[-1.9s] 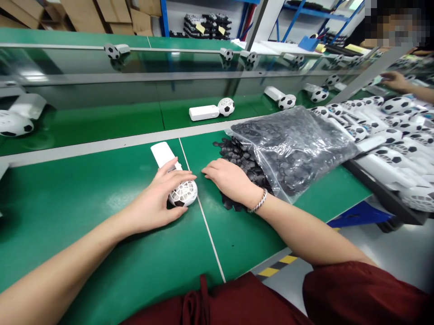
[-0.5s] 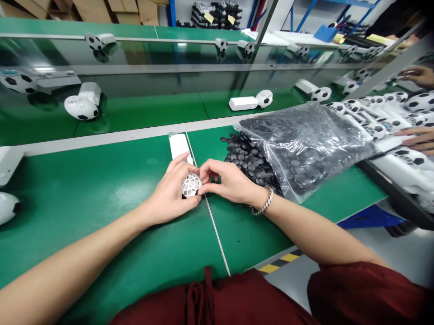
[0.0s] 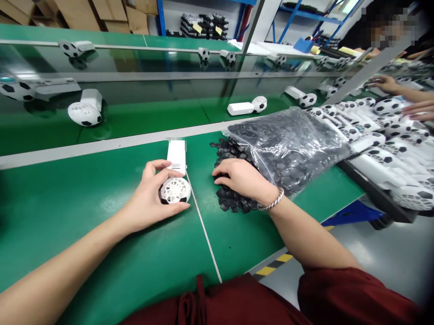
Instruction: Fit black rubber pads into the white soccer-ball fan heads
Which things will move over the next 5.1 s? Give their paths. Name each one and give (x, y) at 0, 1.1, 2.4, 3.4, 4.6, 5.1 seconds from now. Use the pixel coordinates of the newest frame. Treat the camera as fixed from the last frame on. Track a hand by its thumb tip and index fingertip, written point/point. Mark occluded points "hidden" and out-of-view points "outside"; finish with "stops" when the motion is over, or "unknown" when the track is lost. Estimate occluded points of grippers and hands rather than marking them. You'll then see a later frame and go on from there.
white soccer-ball fan: (176, 180) (181, 185) (182, 181) (251, 106) stops
white soccer-ball fan: (86, 108) (86, 108) (86, 108) (189, 96) (149, 203) (177, 190)
left hand: (186, 204)/(182, 179) (178, 207)/(189, 184) (183, 200)/(190, 186) (199, 116)/(196, 95) (165, 228)/(164, 191) (182, 199)/(182, 163)
right hand: (216, 180)/(215, 178) (202, 188)/(193, 188) (186, 195)/(191, 194) (226, 172)/(219, 172) (211, 178)/(208, 181) (200, 192)/(197, 192)

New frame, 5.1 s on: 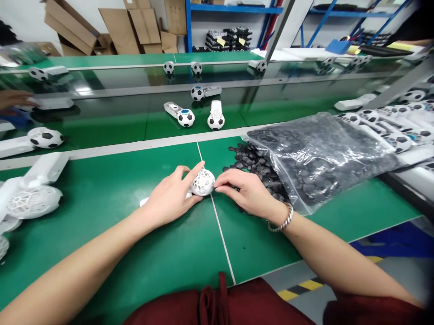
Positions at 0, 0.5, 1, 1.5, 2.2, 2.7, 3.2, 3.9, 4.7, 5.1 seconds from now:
white soccer-ball fan: (198, 184) (200, 186) (203, 184) (194, 184) (191, 183) (191, 184) (187, 183) (190, 183) stops
black rubber pad: hidden hidden hidden (226, 168) (216, 182) (205, 198) (204, 196) (203, 197) (194, 202) (187, 203)
left hand: (201, 195)/(203, 163) (209, 200)/(208, 174) (200, 196)/(202, 172) (186, 191)/(205, 171) (182, 189)/(203, 170) (204, 206)/(205, 173) (209, 203)/(205, 176) (208, 204)/(205, 177) (204, 205)/(206, 180) (201, 208)/(209, 187)
right hand: (218, 189)/(215, 190) (207, 199)/(212, 190) (228, 169)/(227, 169) (227, 171)/(226, 169) (221, 184)/(219, 181) (208, 199)/(206, 202) (205, 196)/(206, 196) (221, 178)/(221, 177) (225, 185)/(220, 186) (216, 194)/(213, 196)

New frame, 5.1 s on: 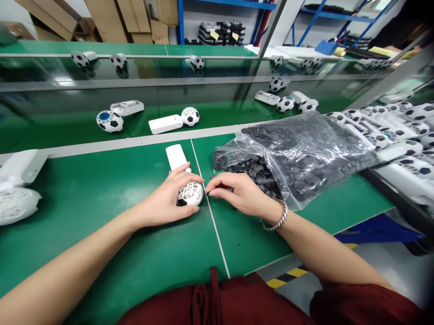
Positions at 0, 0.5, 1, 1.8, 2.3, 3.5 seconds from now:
left hand: (196, 207)/(204, 185) (201, 208)/(206, 188) (201, 202)/(204, 188) (191, 200)/(196, 180) (192, 203)/(196, 184) (190, 203)/(193, 183)
right hand: (211, 193)/(208, 195) (209, 194)/(204, 197) (200, 197)/(201, 197) (212, 182)/(211, 180) (209, 179)/(206, 180) (192, 192)/(193, 191)

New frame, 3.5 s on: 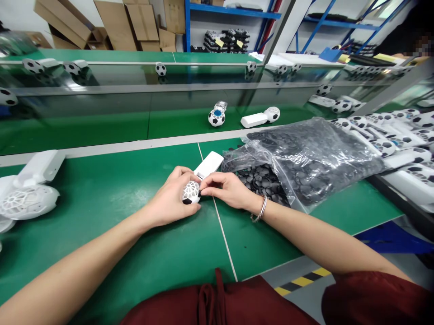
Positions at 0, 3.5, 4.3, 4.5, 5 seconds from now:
white soccer-ball fan: (198, 182) (230, 102) stops
small clear plastic bag: (235, 159) (256, 148) (212, 176) (215, 181) (223, 156)
left hand: (199, 204)/(201, 185) (181, 138)/(171, 126) (216, 186)/(213, 164) (217, 193)/(216, 167) (216, 182)/(205, 154)
right hand: (201, 194)/(202, 192) (260, 128)/(257, 136) (221, 157)/(218, 153) (217, 163)/(219, 166) (236, 136)/(236, 137)

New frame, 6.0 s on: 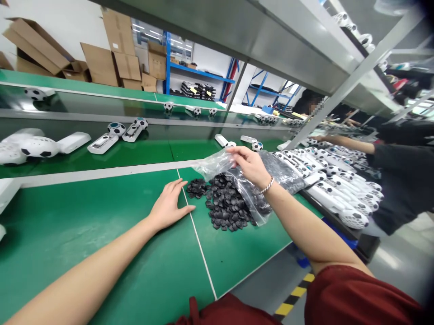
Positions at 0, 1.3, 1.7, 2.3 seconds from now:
white soccer-ball fan: (12, 148) (75, 135) (88, 137) (97, 151)
white soccer-ball fan: (51, 146) (51, 146) (51, 146) (122, 133)
small clear plastic bag: (214, 164) hidden (212, 136) (214, 140)
left hand: (194, 206)/(188, 182) (100, 146)/(75, 135) (104, 149)/(95, 140) (105, 174)/(116, 163)

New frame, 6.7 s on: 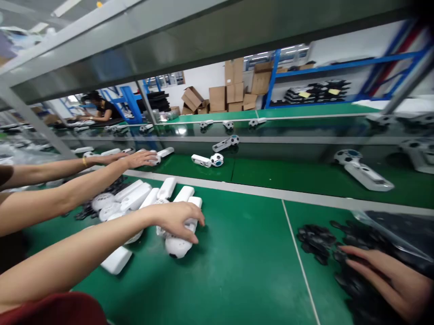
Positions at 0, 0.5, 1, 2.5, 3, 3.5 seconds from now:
white soccer-ball fan: (182, 235) (189, 233) (238, 252) (262, 251) stops
left hand: (196, 246)/(206, 230) (175, 247)/(207, 237) (256, 274)/(250, 232) (276, 271)/(272, 236) (257, 255)/(269, 235) (261, 264)/(275, 238)

